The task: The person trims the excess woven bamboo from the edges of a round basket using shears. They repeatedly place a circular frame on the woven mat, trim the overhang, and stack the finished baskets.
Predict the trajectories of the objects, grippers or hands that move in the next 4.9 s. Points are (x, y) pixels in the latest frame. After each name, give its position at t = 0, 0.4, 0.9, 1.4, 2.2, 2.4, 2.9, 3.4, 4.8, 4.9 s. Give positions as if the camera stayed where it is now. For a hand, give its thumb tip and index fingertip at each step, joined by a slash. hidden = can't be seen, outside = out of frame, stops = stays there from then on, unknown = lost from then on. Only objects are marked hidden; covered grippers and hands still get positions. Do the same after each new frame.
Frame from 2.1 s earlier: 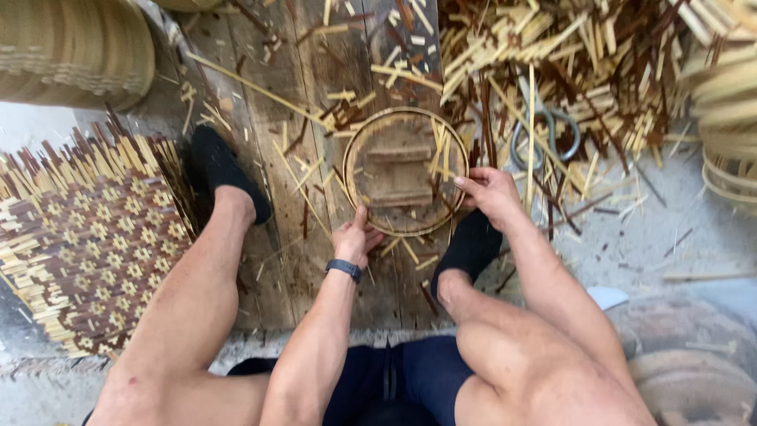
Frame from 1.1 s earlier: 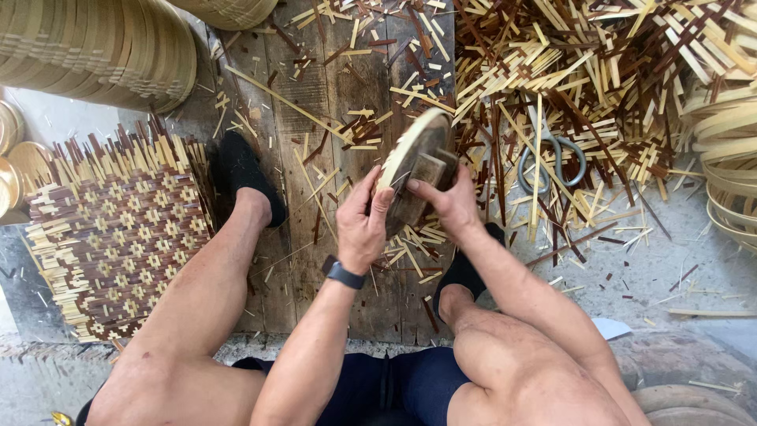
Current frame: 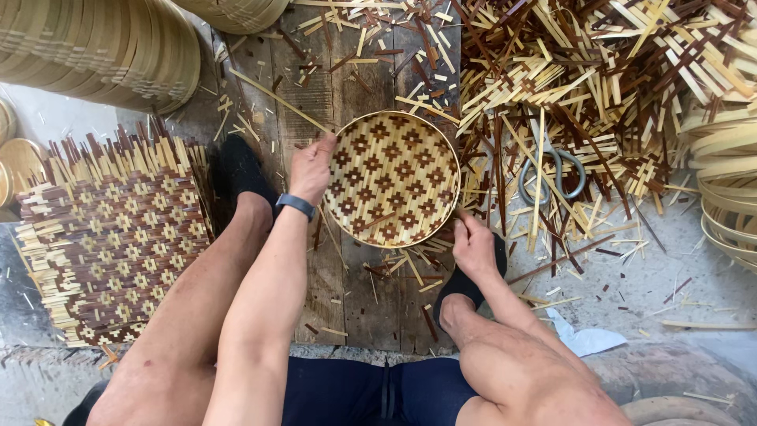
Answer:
round woven bamboo basket: (392, 180) (396, 159) outside outside hidden hidden hidden hidden hidden hidden
brown and cream woven bamboo mat: (116, 240) (116, 240) (116, 240) (116, 240) (150, 223) (145, 236) (151, 233) (151, 243) (419, 160) (425, 158)
left hand: (333, 135)/(337, 151) (446, 221)/(447, 185) outside outside (227, 213)/(203, 211) (186, 229)/(182, 233) (228, 249)/(195, 242) (194, 257)/(172, 252) (417, 241)/(414, 220) (396, 203)/(381, 179)
right hand: (457, 223)/(454, 208) (460, 222)/(460, 219) (463, 217)/(463, 211) (464, 212)/(465, 207) (467, 207)/(469, 200) (471, 208)/(473, 201) (473, 209)/(475, 201) (479, 203)/(481, 196) (498, 181)/(495, 173) (499, 179)/(498, 173)

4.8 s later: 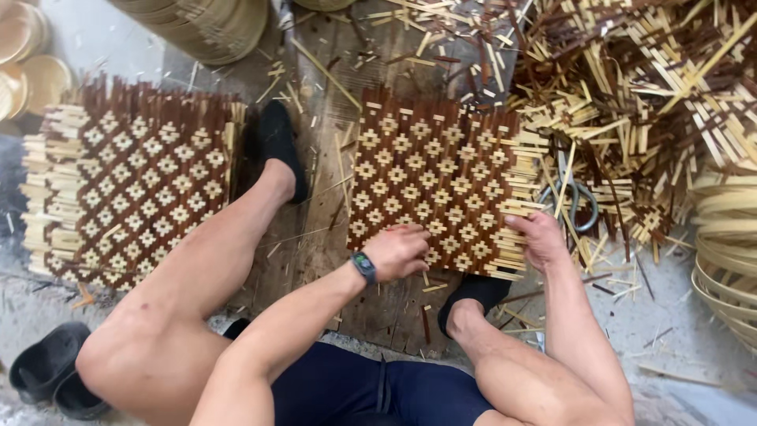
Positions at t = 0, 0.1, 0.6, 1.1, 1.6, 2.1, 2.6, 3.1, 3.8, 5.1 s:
brown and cream woven bamboo mat: (440, 183) (446, 182) (453, 191) stops
thin bamboo hoop: hidden hidden hidden outside outside outside outside outside (536, 348) (477, 218)
left hand: (424, 261)/(426, 240) (408, 220)/(398, 194) (378, 184)/(356, 173) (374, 169)/(346, 149) (359, 154)/(336, 141) (358, 147)/(337, 135) (357, 128)/(334, 110) (574, 149)/(588, 110) (521, 166)/(495, 241) (432, 119)/(405, 148)
right hand: (508, 219)/(505, 212) (507, 218)/(507, 212) (573, 233)/(586, 224) outside outside outside outside outside (520, 253)/(517, 244) (584, 170)/(576, 215)

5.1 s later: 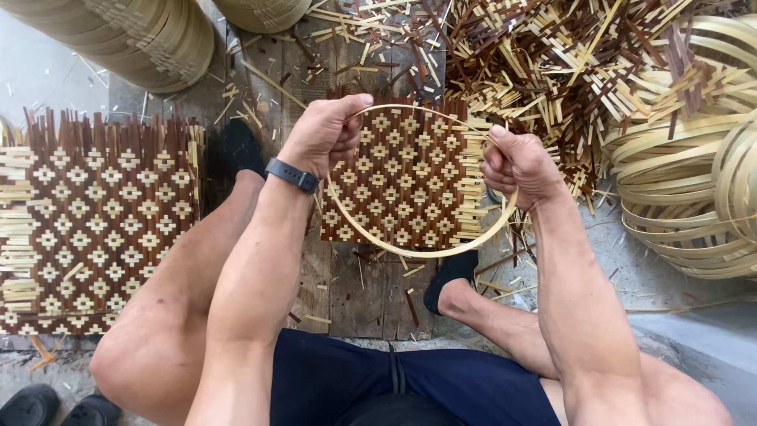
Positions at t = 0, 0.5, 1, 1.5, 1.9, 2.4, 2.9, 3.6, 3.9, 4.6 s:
brown and cream woven bamboo mat: (402, 175) (402, 175) (402, 175) (402, 175) (402, 175) (402, 175) (402, 175) (392, 167) (396, 167) (386, 192)
thin bamboo hoop: (420, 180) (410, 111) (400, 158) (395, 171) (394, 168) (399, 177) (414, 177) (389, 185) (391, 190) (387, 196)
left hand: (366, 92)/(346, 121) (308, 104)/(320, 131) (336, 145)/(333, 139) (338, 169)/(333, 163) (338, 166)/(333, 158) (341, 177)/(334, 172) (353, 170)/(347, 163) (381, 124)/(384, 126) (389, 130)/(386, 123) (389, 134)/(382, 139)
right hand: (497, 123)/(499, 163) (511, 123)/(491, 151) (460, 162)/(463, 157) (451, 179)/(456, 171) (450, 172)/(454, 166) (452, 178)/(458, 171) (466, 179)/(472, 175) (365, 244)/(356, 198) (352, 240)/(353, 201) (410, 135)/(414, 134)

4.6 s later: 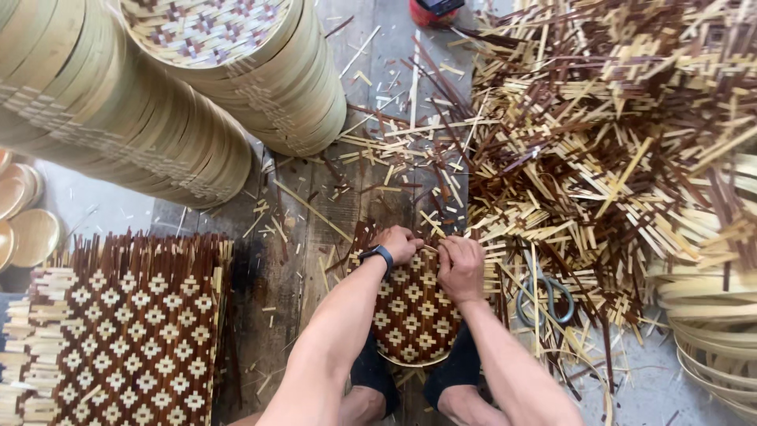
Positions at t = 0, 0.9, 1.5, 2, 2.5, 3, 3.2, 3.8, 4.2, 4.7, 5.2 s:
round wooden mold disc: hidden hidden hidden hidden hidden hidden hidden hidden (427, 254) (444, 259) (443, 264)
brown and cream woven bamboo mat: (419, 302) (415, 309) (414, 317) (418, 321) (415, 323) (422, 290) (414, 278) (437, 266) (477, 223) (460, 256) (452, 254)
thin bamboo hoop: (419, 304) (415, 311) (418, 319) (422, 319) (419, 320) (419, 286) (409, 273) (424, 263) (427, 254) (444, 259) (443, 264)
left hand: (423, 244)/(416, 245) (428, 249)/(416, 249) (374, 277)/(367, 275) (371, 274)/(368, 277) (365, 289)/(365, 296) (383, 283)/(371, 273) (366, 269)/(353, 260) (395, 246)/(386, 247) unknown
right hand: (444, 247)/(447, 245) (459, 258)/(453, 276) (381, 263)/(400, 249) (369, 270)/(377, 257) (365, 276)/(388, 269) (582, 306)/(596, 297) (583, 316)/(601, 310) (478, 273)/(500, 273) (472, 253)/(461, 258) (419, 287)/(443, 236) (430, 299)/(445, 244)

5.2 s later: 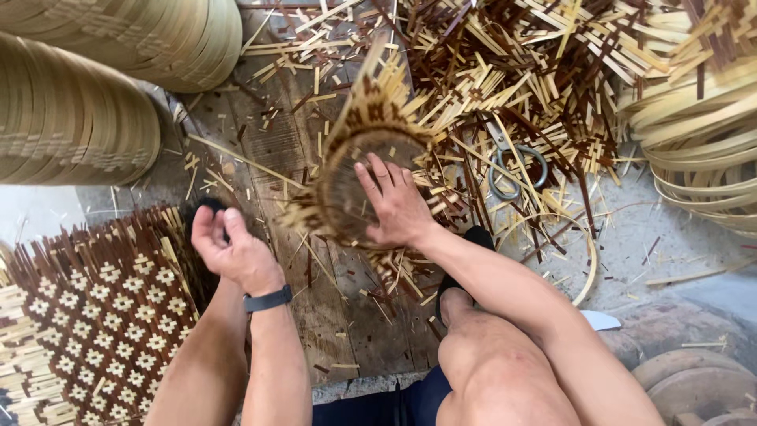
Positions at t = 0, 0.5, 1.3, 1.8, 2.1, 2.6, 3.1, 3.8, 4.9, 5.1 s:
round wooden mold disc: (373, 187) (374, 205) (385, 210) (382, 214) (382, 212) (387, 219) (390, 221) (388, 224) stops
brown and cream woven bamboo mat: (369, 178) (374, 198) (394, 217) (390, 221) (388, 223) (391, 227) (389, 226) (379, 232) (371, 221) (373, 216)
thin bamboo hoop: (373, 187) (374, 205) (385, 210) (382, 214) (382, 212) (387, 219) (390, 221) (388, 224) stops
metal shears with gray loop handles: (510, 160) (510, 160) (523, 236) (470, 213) (455, 195) (456, 191) (466, 185) (460, 191) (450, 188) (460, 189)
left hand: (233, 217)/(210, 214) (385, 192)/(342, 200) (413, 231)/(357, 189) (420, 228)/(370, 186) (420, 234)/(376, 185) (413, 247)/(389, 190) (408, 255)/(396, 196) (422, 231)/(386, 194) (401, 260)/(415, 218) (419, 231)/(359, 205)
right hand: (372, 227)/(364, 166) (473, 173)/(470, 170) (510, 246)/(527, 240) (475, 224)/(494, 221) (464, 206)/(483, 198) (472, 192)/(483, 180) (487, 193)/(486, 190) (469, 191)/(485, 185) (474, 187)/(479, 184) (474, 200)/(491, 186)

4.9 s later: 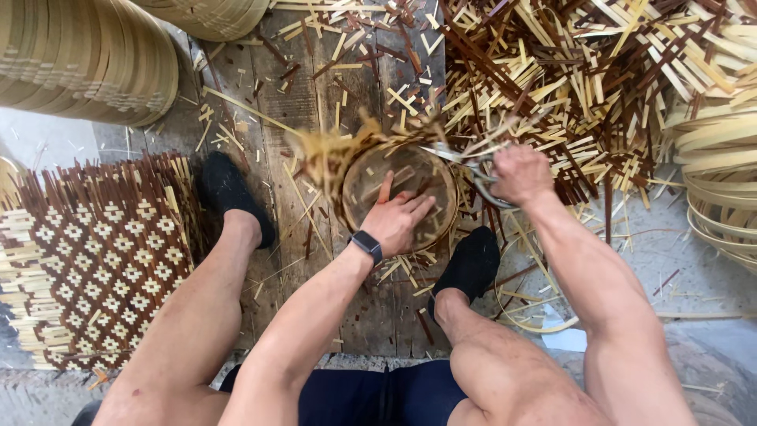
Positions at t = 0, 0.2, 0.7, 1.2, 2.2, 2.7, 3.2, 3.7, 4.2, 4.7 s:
round wooden mold disc: (399, 195) (400, 193) (399, 193) (404, 197) (412, 204) (409, 201) (410, 203) (407, 207) (411, 210) (411, 213)
brown and cream woven bamboo mat: (388, 187) (391, 182) (395, 181) (404, 187) (412, 202) (409, 201) (410, 203) (407, 207) (411, 210) (411, 213)
thin bamboo hoop: (399, 195) (400, 193) (399, 193) (404, 197) (412, 204) (409, 201) (410, 203) (407, 207) (411, 210) (411, 213)
metal shears with gray loop handles: (478, 167) (487, 169) (487, 163) (473, 161) (467, 160) (468, 157) (467, 157) (467, 162) (538, 151) (541, 157)
left hand: (411, 232)/(434, 193) (435, 207)/(378, 168) (433, 224)/(404, 164) (424, 237)/(423, 175) (395, 244)/(444, 202) (438, 225)/(417, 177) (422, 241)/(429, 188) (413, 250)/(436, 200) (431, 163)/(426, 139) (434, 165)/(430, 154)
right hand: (504, 170)/(510, 168) (500, 184)/(521, 172) (495, 176)/(510, 165) (496, 157)/(499, 162) (493, 167)/(504, 152) (495, 166)/(504, 159) (492, 175)/(495, 175) (490, 177)/(503, 168) (524, 188)/(555, 161) (456, 211)/(464, 203)

